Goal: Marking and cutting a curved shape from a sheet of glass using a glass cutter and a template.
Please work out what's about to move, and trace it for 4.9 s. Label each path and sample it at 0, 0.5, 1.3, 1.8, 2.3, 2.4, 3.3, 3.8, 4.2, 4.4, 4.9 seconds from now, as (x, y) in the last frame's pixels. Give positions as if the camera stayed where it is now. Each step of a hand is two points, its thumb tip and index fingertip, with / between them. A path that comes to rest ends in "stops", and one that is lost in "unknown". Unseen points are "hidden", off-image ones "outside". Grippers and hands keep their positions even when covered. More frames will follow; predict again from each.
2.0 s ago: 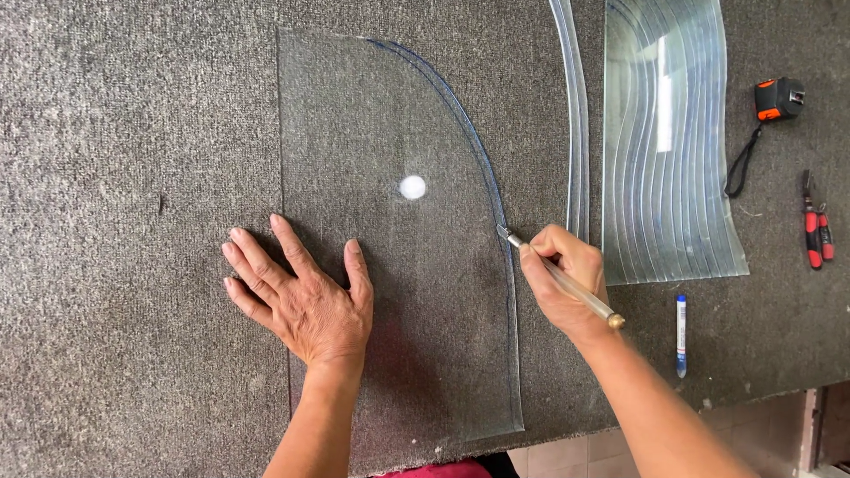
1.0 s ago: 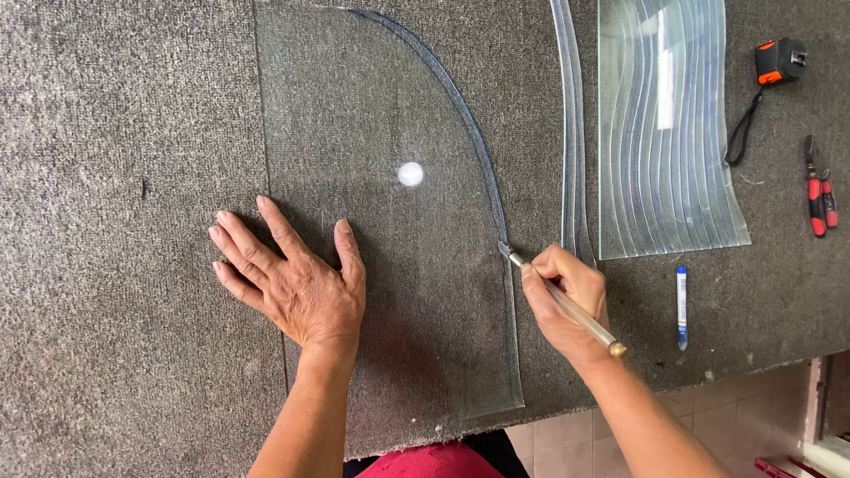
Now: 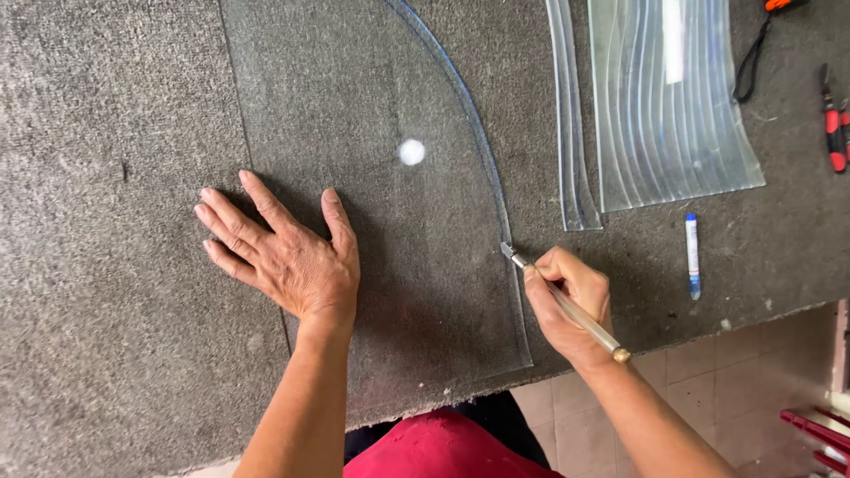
glass cutter with brass end: (566, 303) (573, 321) (575, 369) (577, 399) (577, 430) (573, 439) (524, 262) (581, 282) (589, 329) (590, 331) (582, 331)
clear glass sheet with curved edge: (380, 193) (380, 193) (380, 193) (380, 193) (380, 193) (380, 193) (380, 193) (391, 200) (458, 181) (462, 178) (470, 180)
left hand: (331, 194)/(240, 175) (333, 188)/(241, 174) (333, 192)/(244, 177) (334, 194)/(247, 179) (331, 191)/(244, 176) (331, 188)/(242, 172) (328, 295)/(337, 296) (384, 338)/(380, 344) (446, 328)/(451, 316) (446, 325)/(447, 315) (444, 331)/(444, 318)
right hand: (528, 269)/(543, 287) (536, 286)/(550, 304) (539, 330)/(556, 349) (542, 361)/(560, 381) (543, 391)/(559, 409) (542, 400)/(559, 419) (511, 291)/(495, 273) (561, 298)/(539, 302) (600, 329)/(587, 337) (602, 328)/(589, 337) (590, 330)/(578, 341)

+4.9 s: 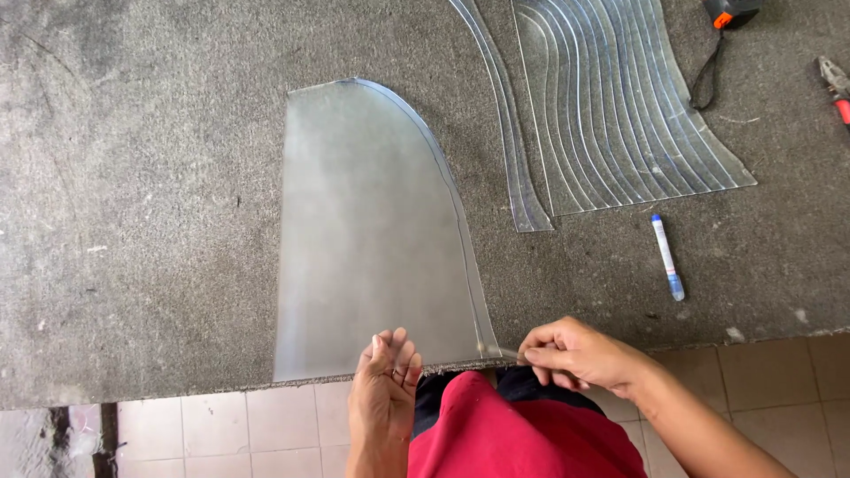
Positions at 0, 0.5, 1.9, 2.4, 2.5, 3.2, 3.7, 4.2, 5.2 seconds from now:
glass cutter with brass end: (521, 356) (496, 322) (490, 287) (501, 255) (527, 241) (598, 255) (595, 253) (606, 242) (589, 248)
clear glass sheet with curved edge: (376, 235) (356, 247) (355, 255) (341, 215) stops
thin curved glass strip: hidden hidden (457, 143) (472, 106) (465, 100) (470, 97) (482, 81) (485, 85) (479, 71)
left hand: (373, 341)/(387, 336) (364, 342)/(378, 337) (366, 354)/(382, 353) unknown
right hand: (524, 354)/(522, 367) (475, 340)/(495, 368) (477, 306)/(500, 323) (495, 261)/(516, 273) (525, 259)/(544, 268) (593, 254)/(608, 255) (596, 250)/(607, 247) (606, 236)/(619, 246) (592, 246)/(605, 250)

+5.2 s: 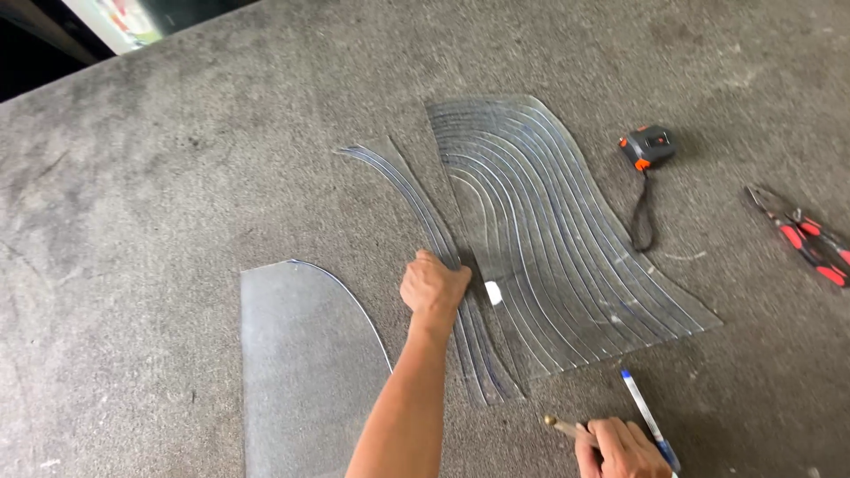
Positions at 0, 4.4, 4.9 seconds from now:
thin curved glass strip: (437, 256) (328, 267) (328, 267)
white and blue marker: (645, 413) (247, 343) (255, 343)
right hand: (580, 430)/(595, 436) (216, 322)/(219, 318) (227, 320)/(228, 318)

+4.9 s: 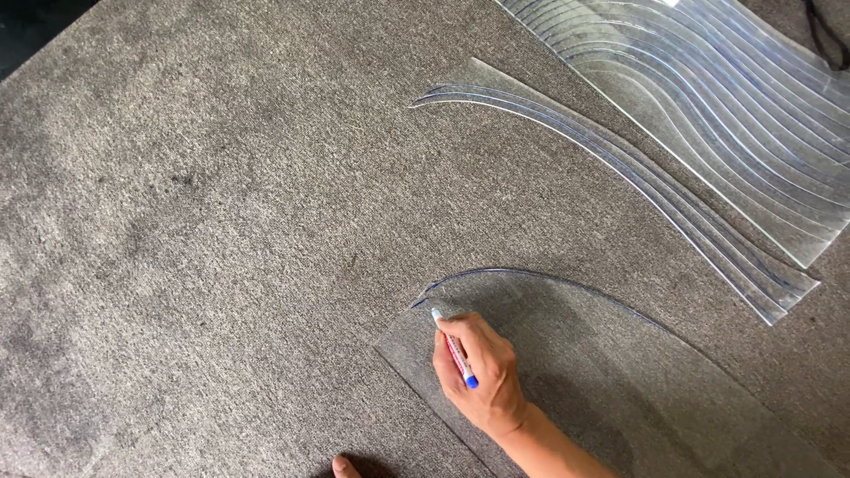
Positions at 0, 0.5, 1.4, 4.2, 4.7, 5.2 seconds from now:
white and blue marker: (456, 352) (535, 284) (475, 235) (598, 230) (626, 235) (651, 238)
right hand: (436, 336)/(440, 331) (505, 291)/(502, 280) (467, 252)/(470, 257) (596, 254)/(596, 255) (628, 260)/(627, 261) (643, 259)/(637, 261)

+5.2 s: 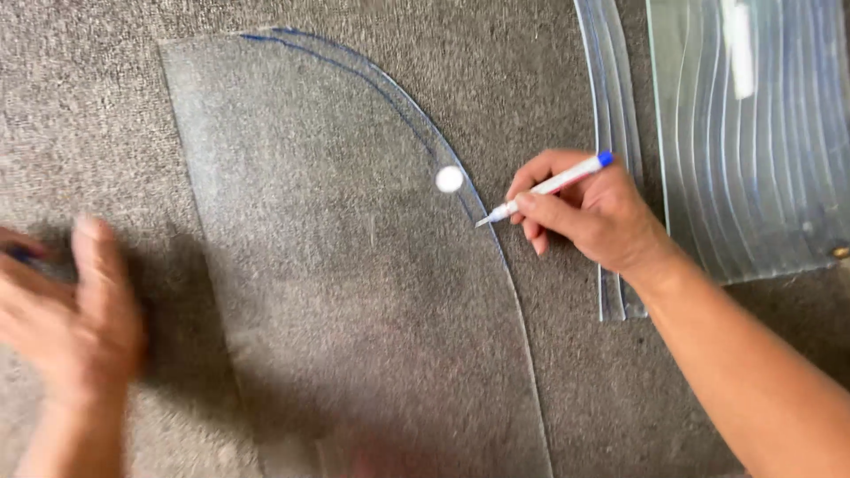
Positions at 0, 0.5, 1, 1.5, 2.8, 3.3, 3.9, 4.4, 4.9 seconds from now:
white and blue marker: (549, 187) (557, 209) (573, 234) (576, 226) (609, 242) (610, 265) (617, 290) (622, 312) (626, 333)
translucent blue marker cap: (20, 254) (131, 285) (132, 280) (134, 274) (139, 262) hidden hidden hidden hidden
left hand: (133, 281)/(90, 292) (197, 291)/(152, 310) (198, 290)/(153, 307) (196, 288)/(155, 305) (206, 283)/(166, 288) (202, 278)/(167, 280) (211, 257)/(178, 274) (206, 244)/(200, 238) (139, 312)/(152, 303)
right hand: (521, 203)/(515, 205) (530, 223)/(525, 226) (543, 250)/(542, 254) (548, 241)/(543, 245) (580, 252)/(574, 258) (579, 277)/(579, 284) (585, 305)/(587, 311) (593, 328)/(592, 331) (597, 349)/(595, 351)

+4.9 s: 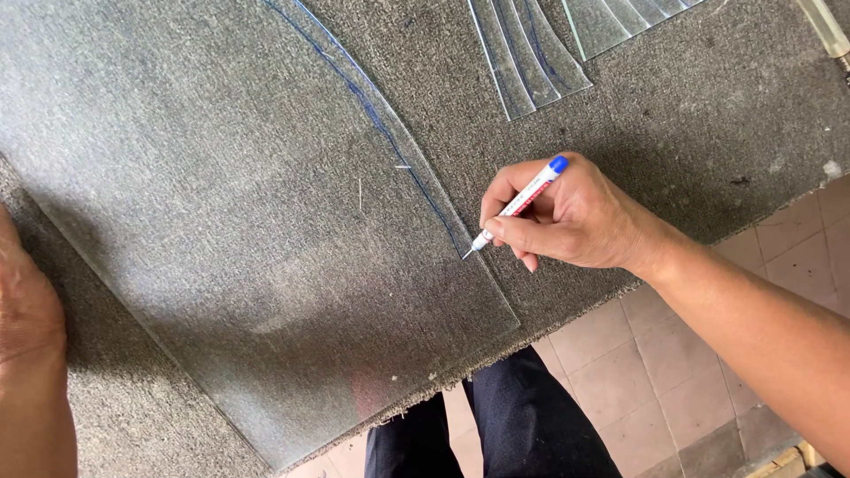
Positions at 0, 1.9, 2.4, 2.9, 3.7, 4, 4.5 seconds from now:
white and blue marker: (519, 203) outside hidden hidden outside outside outside
left hand: (4, 335)/(24, 320) (650, 220)/(641, 189) (539, 275)/(511, 258) (677, 226)/(622, 216) outside outside outside
right hand: (492, 229)/(492, 232) outside unknown

